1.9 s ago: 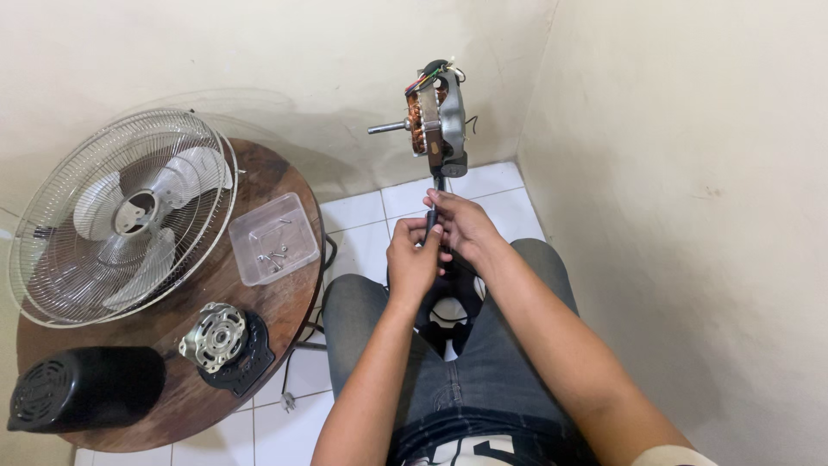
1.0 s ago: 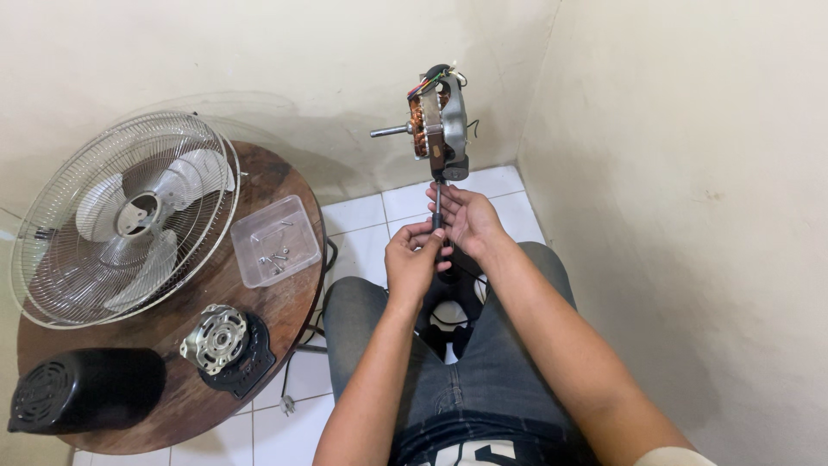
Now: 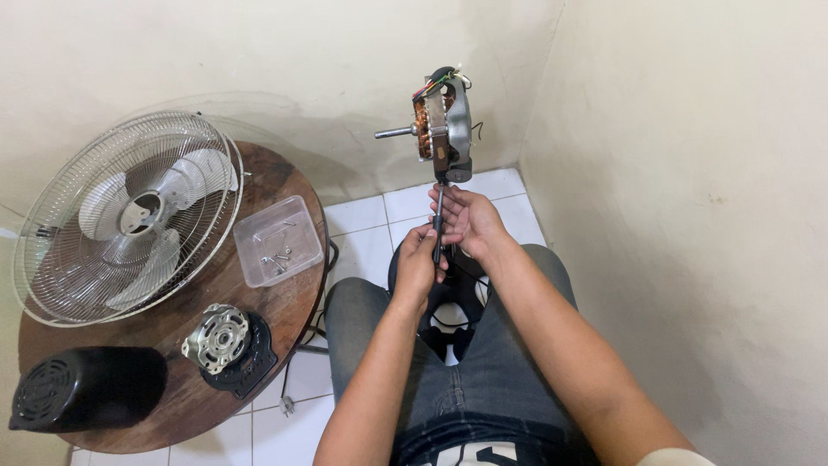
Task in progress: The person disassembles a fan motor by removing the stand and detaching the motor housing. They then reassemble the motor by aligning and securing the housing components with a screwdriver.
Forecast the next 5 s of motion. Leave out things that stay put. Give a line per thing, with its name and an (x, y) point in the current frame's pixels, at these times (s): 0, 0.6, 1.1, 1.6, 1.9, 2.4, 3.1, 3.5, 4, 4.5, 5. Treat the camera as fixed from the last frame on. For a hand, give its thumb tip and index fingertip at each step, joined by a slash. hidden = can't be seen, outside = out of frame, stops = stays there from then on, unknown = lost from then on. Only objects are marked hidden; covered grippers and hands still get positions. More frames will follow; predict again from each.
left hand: (432, 230)/(440, 232) (450, 233)/(448, 228) (449, 233)/(439, 230) (442, 232)/(440, 227) (441, 233)/(440, 226) (443, 232)/(441, 225) (434, 232)/(436, 229) (447, 233)/(440, 229) (435, 229)/(442, 232) stops

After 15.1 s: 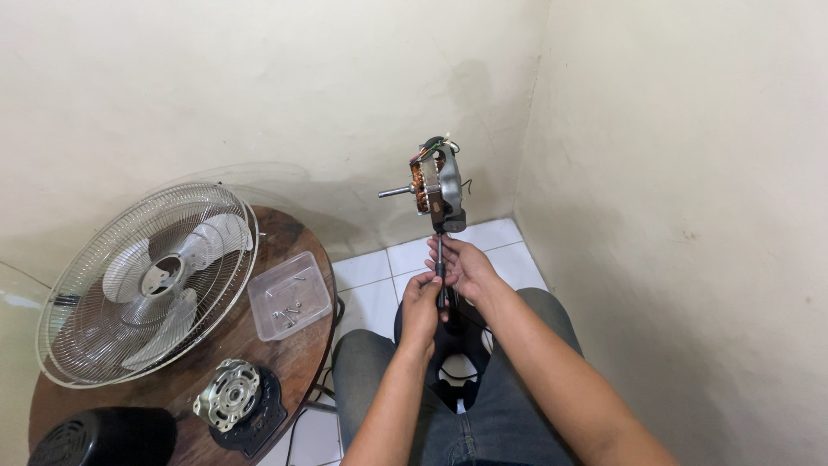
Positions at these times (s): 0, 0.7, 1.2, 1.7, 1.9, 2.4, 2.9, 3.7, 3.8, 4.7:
black-handled screwdriver: (440, 269) (442, 268) (443, 269) (441, 270) (439, 269) (430, 274) (423, 277) (434, 274) stops

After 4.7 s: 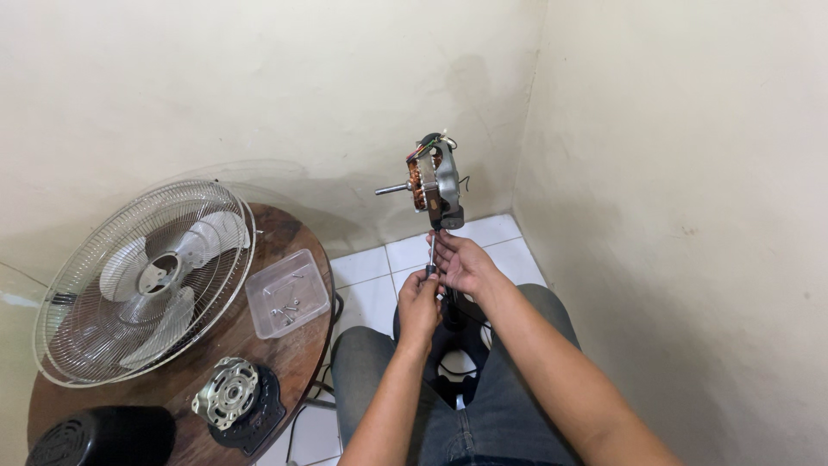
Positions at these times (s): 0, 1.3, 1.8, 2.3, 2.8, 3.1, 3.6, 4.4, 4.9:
black-handled screwdriver: (430, 269) (430, 269) (418, 269) (376, 282) (311, 310) (286, 321) (279, 314) (287, 310) (291, 300)
small metal screw: (436, 232) (436, 230) (418, 242) (386, 264) (330, 291) (305, 301) (294, 305) hidden hidden
left hand: (434, 274)/(439, 274) (434, 275)/(439, 276) (414, 265)/(429, 289) (377, 279)/(391, 281) (327, 300)/(321, 291) (299, 310)/(295, 306) (286, 309)/(285, 311) (293, 309)/(289, 309) (304, 295)/(297, 292)
right hand: (442, 232)/(434, 235) (440, 231)/(437, 235) (424, 246)/(418, 241) (391, 262)/(383, 262) (332, 295)/(324, 296) (309, 303)/(302, 301) (299, 307)/(298, 302) (306, 304)/(298, 299) (302, 286)/(290, 273)

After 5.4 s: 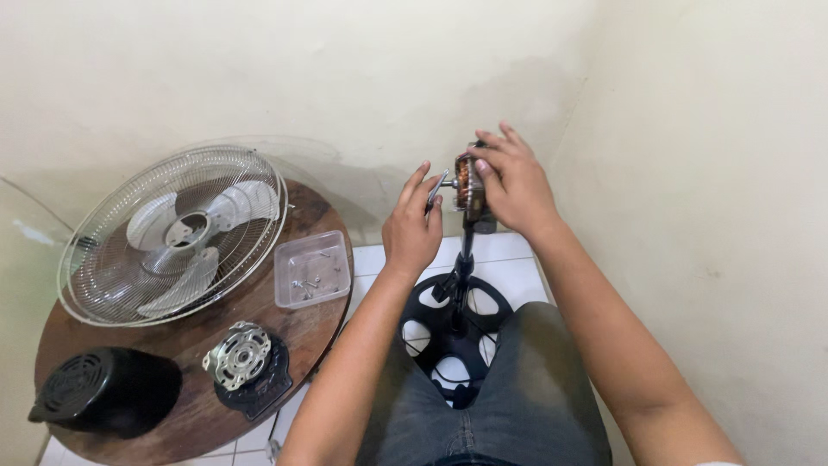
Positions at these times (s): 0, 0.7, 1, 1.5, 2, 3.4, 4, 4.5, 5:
black-handled screwdriver: (431, 197) (443, 188) (443, 190) (442, 189) (441, 189) (440, 191) (440, 194) (437, 204) (324, 256)
left hand: (437, 202)/(438, 182) (441, 203)/(445, 174) (441, 204)/(447, 174) (438, 204)/(445, 172) (437, 206)/(444, 173) (437, 209)/(443, 171) (436, 210)/(443, 172) (427, 221)/(440, 174) (334, 260)/(327, 251)
right hand: (480, 160)/(467, 147) (478, 162)/(473, 147) (470, 169)/(474, 149) (471, 170)/(473, 149) (467, 171)/(471, 150) (463, 175)/(471, 148) (463, 174)/(470, 149) (464, 174)/(472, 149) (392, 224)/(389, 214)

